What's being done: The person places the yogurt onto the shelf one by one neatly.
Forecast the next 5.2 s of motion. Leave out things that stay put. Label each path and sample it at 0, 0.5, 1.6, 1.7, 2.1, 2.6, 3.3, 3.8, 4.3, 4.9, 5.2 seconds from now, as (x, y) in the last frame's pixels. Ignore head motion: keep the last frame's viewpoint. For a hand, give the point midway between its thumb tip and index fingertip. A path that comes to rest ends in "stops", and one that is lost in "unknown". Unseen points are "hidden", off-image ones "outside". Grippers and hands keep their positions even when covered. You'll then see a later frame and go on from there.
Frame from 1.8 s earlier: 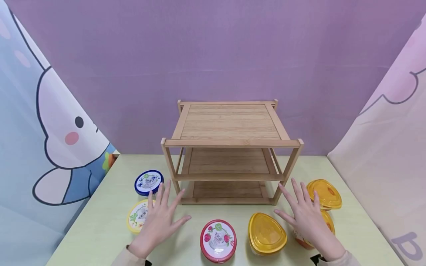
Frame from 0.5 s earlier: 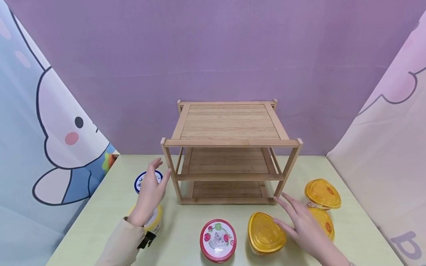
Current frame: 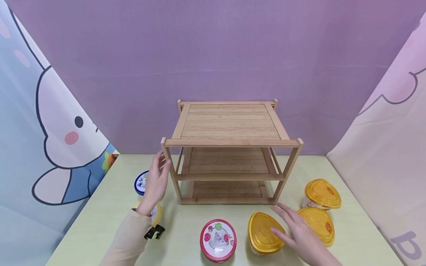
peach yogurt cup with orange lid: (266, 234) (266, 234) (264, 226) (263, 226) (262, 222) (262, 222) (263, 222) (263, 223) (263, 221) (263, 211) (263, 205)
right hand: (269, 218) (262, 231) (255, 228) (255, 227) (254, 223) (259, 221) (264, 227) (264, 228) (264, 229) (265, 217) (265, 209)

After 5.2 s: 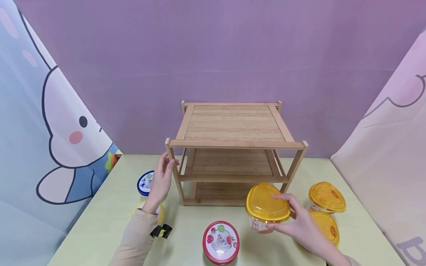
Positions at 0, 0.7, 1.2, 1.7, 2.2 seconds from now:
peach yogurt cup with orange lid: (267, 207) (260, 183) (250, 162) (237, 137) (222, 117)
right hand: (269, 212) (263, 186) (254, 161) (242, 133) (225, 109)

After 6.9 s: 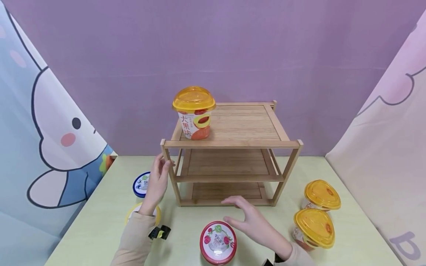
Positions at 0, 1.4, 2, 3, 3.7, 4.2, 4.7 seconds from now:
right hand: (221, 211) (214, 246) (212, 246) unknown

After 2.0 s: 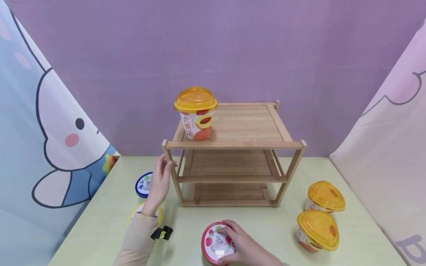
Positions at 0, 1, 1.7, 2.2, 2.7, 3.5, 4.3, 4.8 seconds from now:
strawberry yogurt tub with red-rimmed lid: (220, 243) hidden (223, 240) (224, 237) (224, 236) (224, 236) (231, 224) (250, 197)

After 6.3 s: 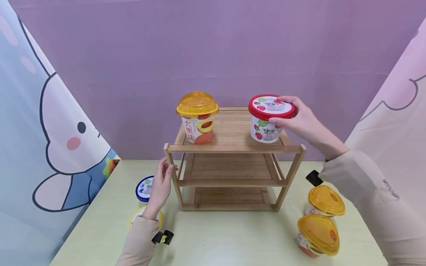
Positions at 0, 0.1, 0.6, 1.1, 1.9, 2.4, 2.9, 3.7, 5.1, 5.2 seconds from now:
right hand: (274, 107) (274, 107) (272, 110) (272, 111) (274, 112) (280, 112) (296, 119) (310, 157) (312, 221) (312, 223)

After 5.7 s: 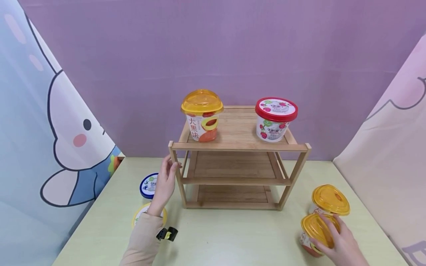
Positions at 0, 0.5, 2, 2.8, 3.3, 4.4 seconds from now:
peach yogurt cup with orange lid: (321, 234) (320, 233) (320, 234) (298, 211) (261, 190) (222, 171)
right hand: (313, 230) (313, 230) (321, 231) (297, 213) (260, 191) (221, 165)

